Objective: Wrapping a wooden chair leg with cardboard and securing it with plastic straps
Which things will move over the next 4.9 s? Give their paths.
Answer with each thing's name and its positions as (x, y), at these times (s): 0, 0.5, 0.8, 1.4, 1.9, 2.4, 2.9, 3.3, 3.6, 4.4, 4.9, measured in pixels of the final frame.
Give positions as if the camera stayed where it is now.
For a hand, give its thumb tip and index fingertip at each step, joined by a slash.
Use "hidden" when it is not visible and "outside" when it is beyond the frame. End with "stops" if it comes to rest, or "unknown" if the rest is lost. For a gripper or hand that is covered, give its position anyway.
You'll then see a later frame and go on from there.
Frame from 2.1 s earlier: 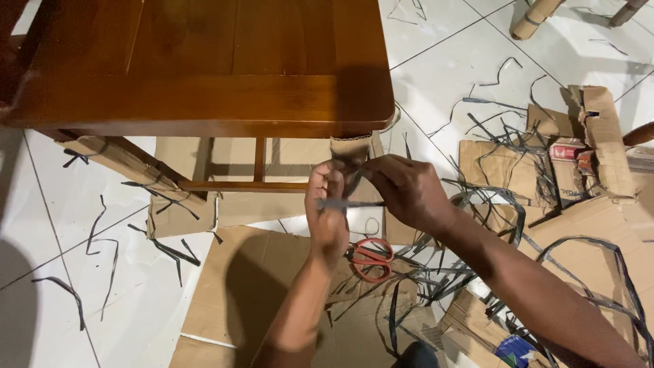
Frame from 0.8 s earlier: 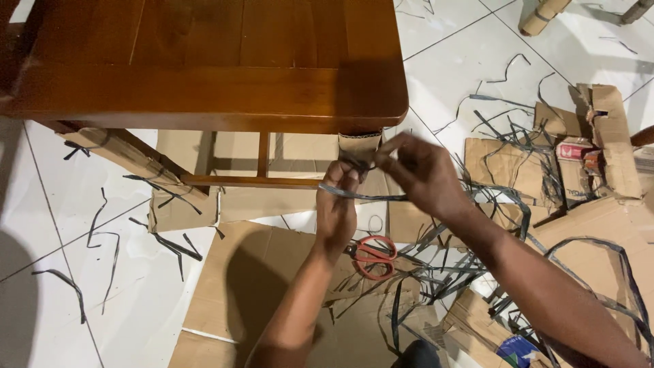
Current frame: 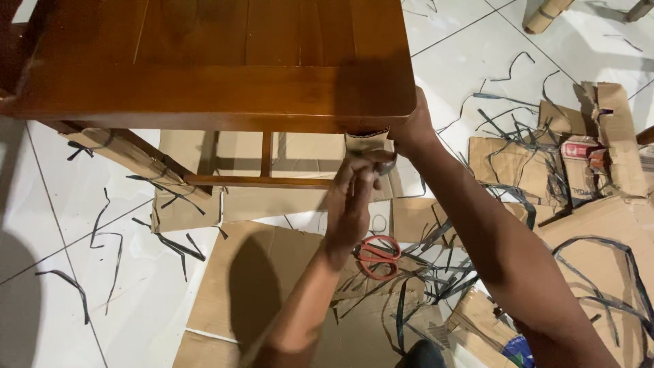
black plastic strap: (386, 166) (368, 152) (386, 161) (376, 153) (378, 152) (377, 155) (374, 156) (374, 153) (384, 153) (415, 141) (412, 145)
left hand: (375, 168)/(386, 175) (360, 164)/(368, 182) (353, 161)/(358, 176) (356, 158)/(365, 171) (357, 154)/(370, 169) (358, 155)/(367, 171) (356, 159)/(367, 174) (359, 165)/(374, 173) (379, 177)/(382, 185) (374, 157)/(391, 151) (384, 146)/(384, 156)
right hand: (385, 101)/(380, 100) (385, 83)/(401, 89) (413, 99)/(407, 88) (391, 133)/(396, 142) (394, 151)/(392, 146) (393, 157)/(389, 156) (395, 104)/(396, 97) (392, 113)/(394, 109) (398, 155)/(391, 156) (392, 154)/(390, 165) (397, 151)/(399, 157)

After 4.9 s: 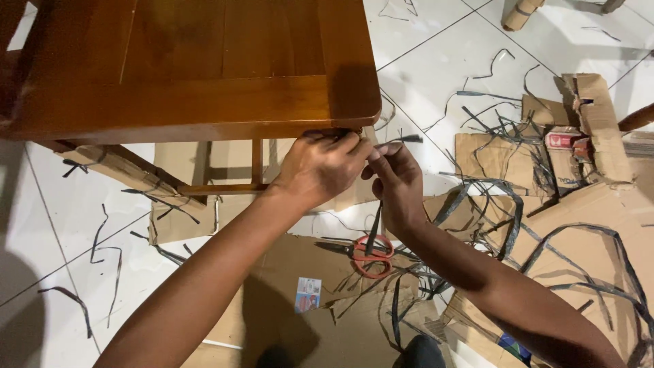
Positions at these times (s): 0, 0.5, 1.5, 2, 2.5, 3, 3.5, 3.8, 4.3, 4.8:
black plastic strap: (386, 145) (368, 146) (364, 150) (363, 154) (370, 142) (370, 135) (366, 142) (366, 143) (356, 156) (359, 154)
left hand: (359, 147)/(359, 157) (353, 144)/(358, 150) (356, 150)/(352, 158) (360, 157)/(346, 163) (357, 160)/(346, 161) (360, 160)/(360, 158) (340, 163)/(366, 161) (354, 163)/(359, 166) (329, 181)/(320, 175) (329, 172)/(321, 173)
right hand: (374, 151)/(377, 157) (366, 151)/(363, 149) (367, 165)/(365, 157) (371, 156)/(372, 155) (371, 118)/(374, 113) (364, 132)/(366, 139) (375, 103)/(378, 116) (368, 145)/(363, 138) (324, 189)/(338, 157) (327, 180)/(343, 172)

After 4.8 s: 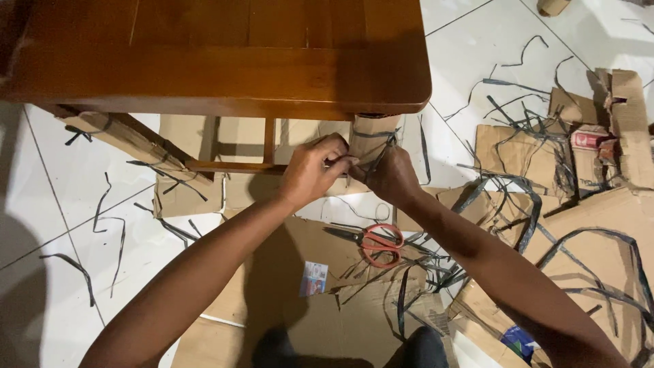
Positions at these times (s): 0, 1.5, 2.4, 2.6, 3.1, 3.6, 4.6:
red-handled scissors: (372, 242) (376, 246) (373, 246) (378, 252) (432, 227) (445, 202) (427, 200)
left hand: (352, 158)/(343, 158) (370, 174)/(378, 166) (375, 170)/(380, 171) (371, 167)/(377, 168) (374, 168)/(377, 170) (377, 169)/(380, 170) (366, 178)/(367, 173)
right hand: (347, 165)/(363, 158) (381, 247)/(377, 238) (371, 257)/(371, 235) (379, 264)/(376, 245) (434, 240)/(419, 231) (436, 212)/(418, 200) (423, 206)/(416, 199)

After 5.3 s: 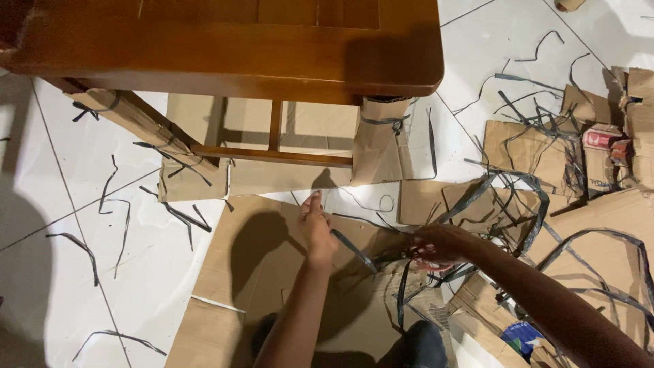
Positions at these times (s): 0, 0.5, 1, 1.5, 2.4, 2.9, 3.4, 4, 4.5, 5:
red-handled scissors: (421, 258) (454, 259) stops
tangle of black plastic straps: (496, 213) (496, 213) (496, 213) (496, 213) (504, 213) (509, 215) (498, 196) (485, 194) (482, 196) (464, 217)
left hand: (319, 195)/(320, 196) (355, 204)/(360, 208) (353, 205)/(355, 208) (376, 223)/(374, 223) (373, 232)/(369, 220) (416, 275)/(397, 269) (409, 272)/(403, 276) (396, 231)/(393, 242) (404, 234)/(398, 249) (390, 243)/(386, 247)
right hand: (418, 259)/(412, 245) (384, 248)/(377, 253) (417, 264)/(414, 261) (429, 234)/(430, 237) (429, 257)/(419, 240) (426, 255)/(422, 239) (477, 210)/(480, 200) (473, 207)/(476, 195) (425, 244)/(418, 241) (434, 293)/(434, 293)

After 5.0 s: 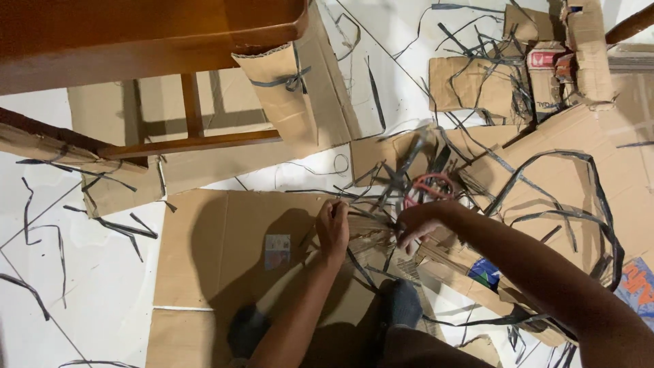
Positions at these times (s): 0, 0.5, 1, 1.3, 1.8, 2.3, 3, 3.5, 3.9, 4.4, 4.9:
cardboard sleeve: (279, 95) (279, 95) (279, 95) (279, 95) (279, 95) (279, 95) (279, 95) (296, 101) stops
tangle of black plastic straps: (419, 169) (412, 180) (421, 174) stops
thin black plastic strap: hidden hidden (473, 137) (469, 120) (387, 188) (345, 190) (289, 174) (293, 157) (294, 165) (297, 164) (299, 160)
left hand: (348, 210)/(345, 216) (374, 196)/(376, 190) (412, 198)/(416, 192) (404, 198)/(407, 193) (379, 166)/(388, 174) (328, 160)/(338, 170) (284, 161)/(273, 143) (311, 139)/(268, 96) (333, 124)/(308, 95) (317, 139)/(302, 95) (309, 144)/(308, 97)
right hand: (400, 251)/(402, 249) (418, 184)/(413, 183) (478, 145)/(487, 132) (481, 131)/(476, 115) (386, 212)/(383, 210) (360, 203)/(347, 205) (312, 139)/(320, 106) (294, 137)/(300, 104) (298, 135)/(299, 107) (296, 129)/(295, 102) (293, 137)/(311, 115)

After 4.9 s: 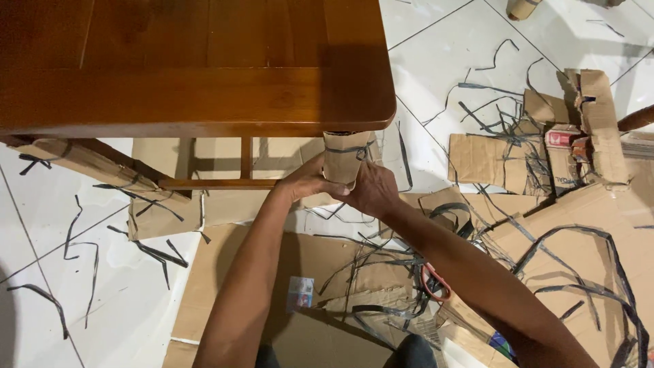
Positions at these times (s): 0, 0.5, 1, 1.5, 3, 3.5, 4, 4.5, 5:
thin black plastic strap: (335, 210) (337, 209) (332, 192) (347, 189) (353, 194) (346, 200) (356, 195) (356, 197) (360, 208)
left hand: (347, 196)/(349, 154) (348, 194)/(340, 159) (338, 188)/(323, 196) (338, 185)/(336, 196) (374, 229)/(378, 228) (370, 231)/(372, 213) (352, 193)/(363, 182) (348, 197)/(356, 183) (354, 191)/(357, 188)
right hand: (334, 188)/(351, 170) (338, 188)/(351, 170) (339, 193)/(352, 161) (363, 199)/(354, 191) (367, 200)/(358, 195) (357, 210)/(354, 210) (361, 208)/(361, 211) (363, 210)/(361, 212) (370, 216)/(370, 221)

